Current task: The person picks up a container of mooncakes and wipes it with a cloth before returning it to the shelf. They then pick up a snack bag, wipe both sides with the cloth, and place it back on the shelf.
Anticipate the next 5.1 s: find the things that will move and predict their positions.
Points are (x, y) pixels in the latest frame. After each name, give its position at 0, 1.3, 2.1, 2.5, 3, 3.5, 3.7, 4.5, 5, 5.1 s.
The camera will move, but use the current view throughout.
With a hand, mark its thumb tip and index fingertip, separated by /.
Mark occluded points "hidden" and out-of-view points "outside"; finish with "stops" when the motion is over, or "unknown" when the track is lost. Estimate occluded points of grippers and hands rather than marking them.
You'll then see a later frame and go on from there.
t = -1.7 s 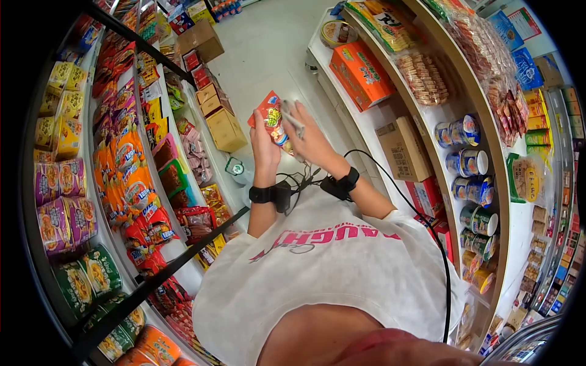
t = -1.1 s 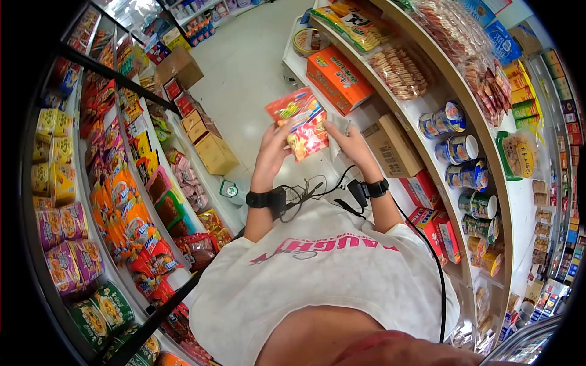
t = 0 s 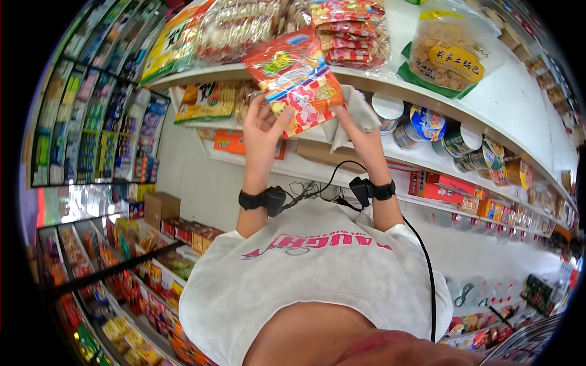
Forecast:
gray cleaning cloth: (357, 113) (323, 84) (364, 5) (337, 36) (266, 117) (240, 232) (252, 281) outside (286, 365) (285, 363)
red cartoon snack bag: (295, 82) (305, 59) outside outside outside hidden hidden hidden hidden hidden
left hand: (287, 109)/(271, 92) (250, 79)/(269, 65) (322, 4)/outside (272, 41)/(282, 32) (248, 109)/(249, 101) (227, 244)/(221, 238) (243, 296)/(233, 294) outside stops
right hand: (341, 110)/(342, 95) (302, 92)/(310, 79) (361, 12)/(369, 11) (358, 33)/(353, 27) (268, 118)/(272, 107) (234, 219)/(234, 218) (239, 273)/(239, 269) outside outside outside/(282, 365)

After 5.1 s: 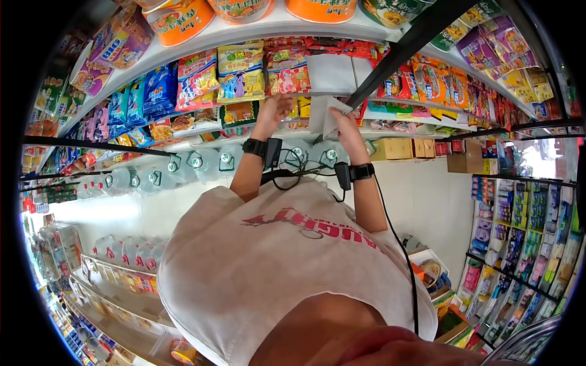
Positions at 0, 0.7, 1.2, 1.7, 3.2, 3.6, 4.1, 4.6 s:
gray cleaning cloth: (326, 115) (334, 115) (375, 140) (402, 213) (425, 319) (425, 294) (430, 270) (409, 298)
red cartoon snack bag: (287, 71) (302, 98) (356, 131) (369, 202) (422, 308) (444, 285) (443, 258) (437, 280)
left hand: (279, 92)/(289, 97) (281, 93)/(292, 94) (349, 140)/(356, 120) (383, 184)/(384, 184) (438, 292)/(433, 292) (449, 267)/(455, 255) (454, 244)/(444, 255) (435, 278)/(434, 276)
right hand: (331, 108)/(329, 105) (317, 115)/(317, 109) (370, 141)/(372, 131) (401, 207)/(402, 198) (430, 315)/(434, 312) (430, 284)/(432, 283) (440, 267)/(436, 264) (421, 297)/(417, 289)

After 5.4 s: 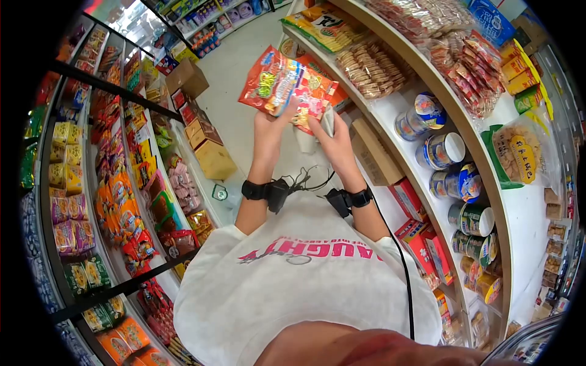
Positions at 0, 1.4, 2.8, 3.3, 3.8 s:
gray cleaning cloth: (316, 131) (404, 67) (495, 84) (431, 14) (396, 21)
red cartoon snack bag: (288, 90) (369, 50) (469, 30) (452, 14) (433, 3)
left hand: (294, 102)/(292, 95) (350, 70)/(365, 62) (455, 31)/(455, 16) (333, 24)/(335, 19) (284, 36)/(289, 37)
right hand: (311, 118)/(311, 109) (409, 59)/(411, 61) (492, 86)/(500, 81) (431, 20)/(440, 15) (411, 18)/(406, 18)

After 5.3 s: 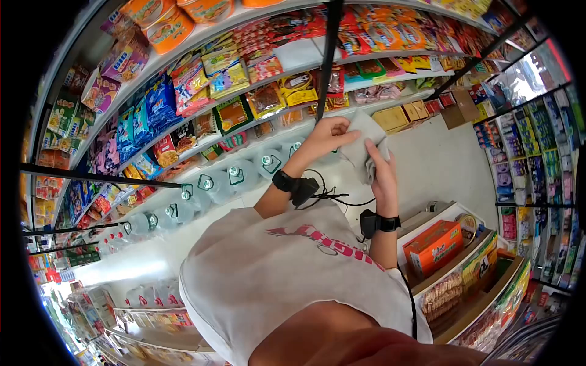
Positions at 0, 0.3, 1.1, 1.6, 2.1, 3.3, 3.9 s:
gray cleaning cloth: (365, 142) (308, 110) (294, 78) (302, 52) (285, 58) (357, 71) (446, 197)
red cartoon snack bag: (264, 66) (264, 66) (264, 66) (264, 66) (262, 64) hidden (425, 186)
left hand: (357, 135)/(353, 135) (283, 94)/(289, 93) (262, 76)/(274, 81) (269, 71)/(275, 75) (277, 73)/(264, 66) (348, 95)/(354, 90) (440, 176)/(439, 169)
right hand: (370, 143)/(367, 137) (312, 107)/(317, 106) (300, 69)/(299, 69) (301, 50)/(304, 53) (278, 54)/(279, 56) (344, 84)/(353, 76) (455, 192)/(448, 180)

